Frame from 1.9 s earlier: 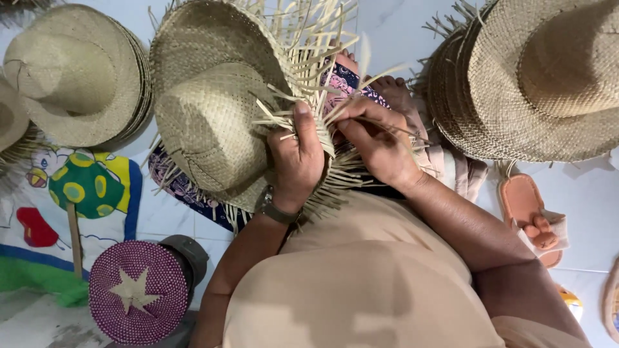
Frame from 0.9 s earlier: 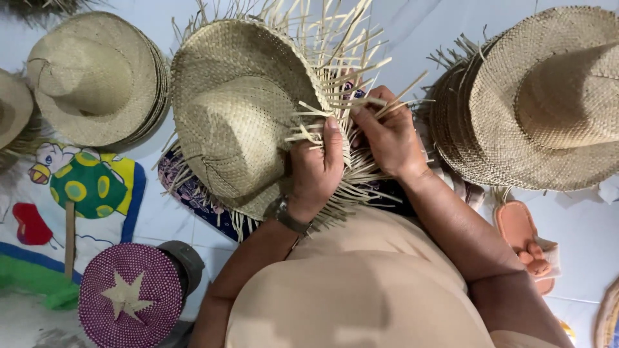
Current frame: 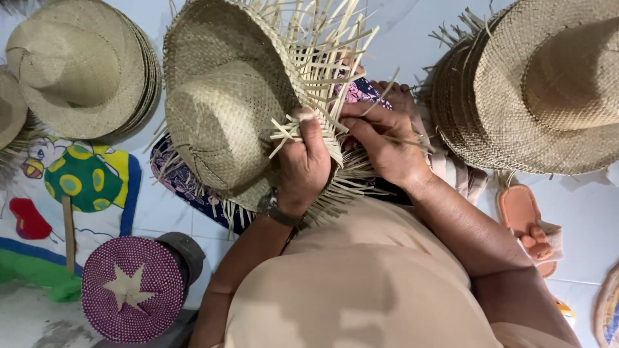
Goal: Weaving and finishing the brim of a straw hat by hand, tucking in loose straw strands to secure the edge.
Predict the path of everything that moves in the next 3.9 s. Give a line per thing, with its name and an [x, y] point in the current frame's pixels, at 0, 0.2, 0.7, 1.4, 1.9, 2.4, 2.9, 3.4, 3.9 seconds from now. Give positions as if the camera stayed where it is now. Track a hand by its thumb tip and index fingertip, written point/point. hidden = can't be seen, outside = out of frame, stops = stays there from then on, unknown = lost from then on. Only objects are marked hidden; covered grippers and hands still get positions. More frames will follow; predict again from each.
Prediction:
left hand: [309, 117]/[321, 126] [309, 118]/[323, 130] [312, 115]/[324, 120] [320, 116]/[329, 124] [311, 100]/[329, 134] [324, 104]/[341, 142] [324, 112]/[339, 132] [327, 111]/[344, 140] [336, 119]/[325, 118]
right hand: [349, 125]/[341, 113] [352, 131]/[345, 127] [336, 129]/[336, 125] [354, 95]/[356, 92] [342, 129]/[343, 120] [342, 105]/[342, 101] [350, 113]/[346, 106] [336, 106]/[337, 105] [346, 97]/[337, 74]

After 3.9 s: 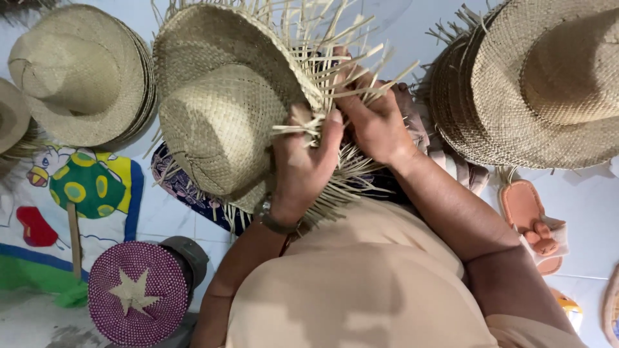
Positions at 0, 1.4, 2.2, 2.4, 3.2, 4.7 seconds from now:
unfinished straw hat with fringed brim: [237, 104] [243, 109] [242, 112] [243, 111] [241, 110] [253, 97]
left hand: [331, 117]/[321, 117] [313, 110]/[329, 135] [320, 109]/[339, 137] [320, 112]/[336, 138] [320, 111]/[339, 132] [313, 121]/[322, 122]
right hand: [341, 95]/[332, 72] [348, 115]/[344, 111] [337, 110]/[337, 108] [345, 98]/[340, 95] [331, 112]/[329, 102] [339, 134]/[338, 121]

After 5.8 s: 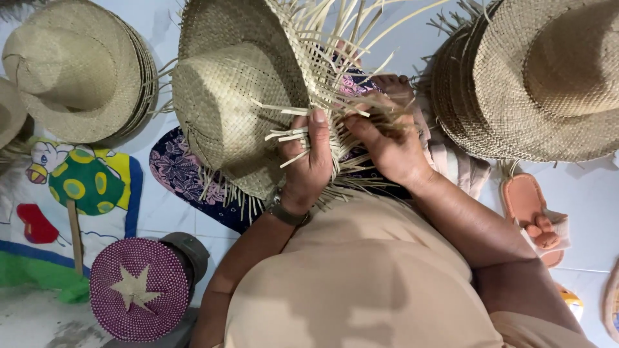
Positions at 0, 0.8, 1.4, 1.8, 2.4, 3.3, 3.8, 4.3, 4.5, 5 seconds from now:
unfinished straw hat with fringed brim: [253, 89] [257, 90] [244, 71] [257, 83] [259, 79] [251, 82] [236, 86] [238, 92] [243, 88] [241, 88]
left hand: [321, 116]/[332, 123] [328, 115]/[336, 119] [319, 128]/[323, 125] [305, 120]/[322, 135] [305, 121]/[323, 134] [303, 114]/[322, 133] [292, 118]/[311, 134] [302, 119]/[314, 128] [316, 122]/[308, 115] [280, 108]/[301, 130]
right hand: [349, 123]/[346, 115] [347, 99]/[341, 95] [335, 128]/[327, 120] [334, 145]/[336, 130] [337, 145]/[337, 141] [346, 126]/[334, 111] [312, 134]/[315, 126] [329, 107]/[328, 101] [328, 116]/[333, 106] [327, 126]/[327, 117]

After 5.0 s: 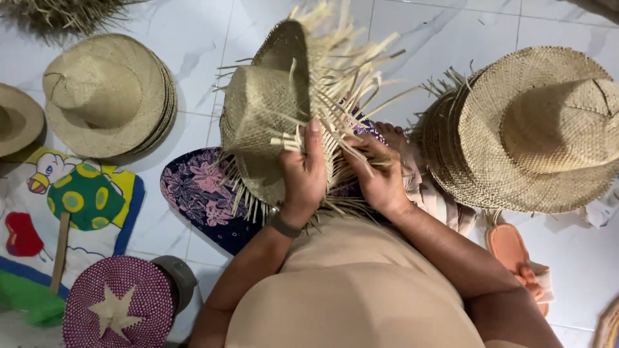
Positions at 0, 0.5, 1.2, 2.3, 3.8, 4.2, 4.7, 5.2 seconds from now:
unfinished straw hat with fringed brim: [278, 110] [268, 106] [272, 106] [275, 107] [273, 111] [279, 110] [293, 84] [296, 99]
left hand: [312, 129]/[325, 151] [312, 134]/[326, 149] [317, 131]/[330, 148] [324, 131]/[337, 146] [338, 131]/[340, 146] [346, 144]/[340, 148] [341, 140]/[337, 131] [331, 134]/[337, 154]
right hand: [345, 151]/[345, 144] [337, 160]/[342, 155] [345, 139]/[346, 132] [349, 130]/[347, 128] [345, 131]/[343, 130] [360, 123]/[356, 107] [351, 139]/[353, 129] [351, 161]/[353, 154]

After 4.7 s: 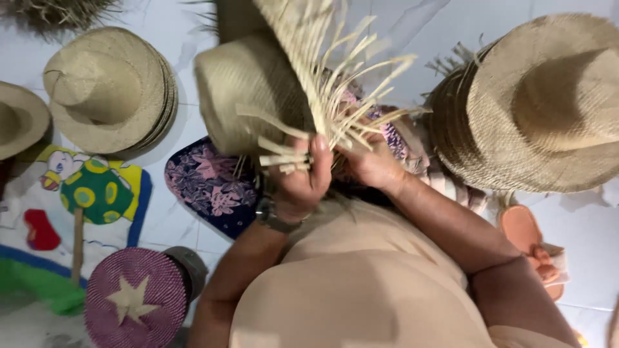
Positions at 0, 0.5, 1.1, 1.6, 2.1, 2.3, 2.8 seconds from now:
unfinished straw hat with fringed brim: [271, 81] [275, 97] [274, 101] [279, 107] [278, 102] [275, 100] [281, 103]
left hand: [326, 137]/[320, 128] [314, 132]/[323, 152] [313, 136]/[325, 153] [333, 121]/[329, 150] [314, 121]/[329, 157] [323, 122]/[336, 151] [343, 189]/[354, 157]
right hand: [337, 135]/[339, 124] [338, 158]/[341, 150] [347, 130]/[339, 123] [344, 147]/[342, 143] [334, 147]/[336, 140] [342, 134]/[342, 130] [352, 133]/[358, 134]

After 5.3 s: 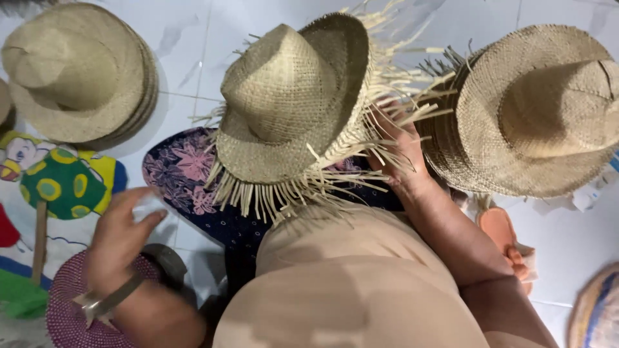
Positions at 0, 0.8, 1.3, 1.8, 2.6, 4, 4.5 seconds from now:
unfinished straw hat with fringed brim: [295, 99] [292, 82] [280, 81] [270, 89] [238, 123] [233, 120] [223, 127]
left hand: [159, 214]/[150, 194] [306, 160]/[307, 149] [325, 159]/[322, 149] [298, 190]/[306, 157] [296, 205]/[302, 182] [287, 171]/[291, 166] [282, 175]/[285, 170]
right hand: [380, 114]/[374, 99] [471, 107]/[474, 108] [379, 169]/[368, 144] [355, 173]/[352, 167] [363, 163]/[366, 159] [330, 164]/[334, 156] [305, 185]/[301, 177]

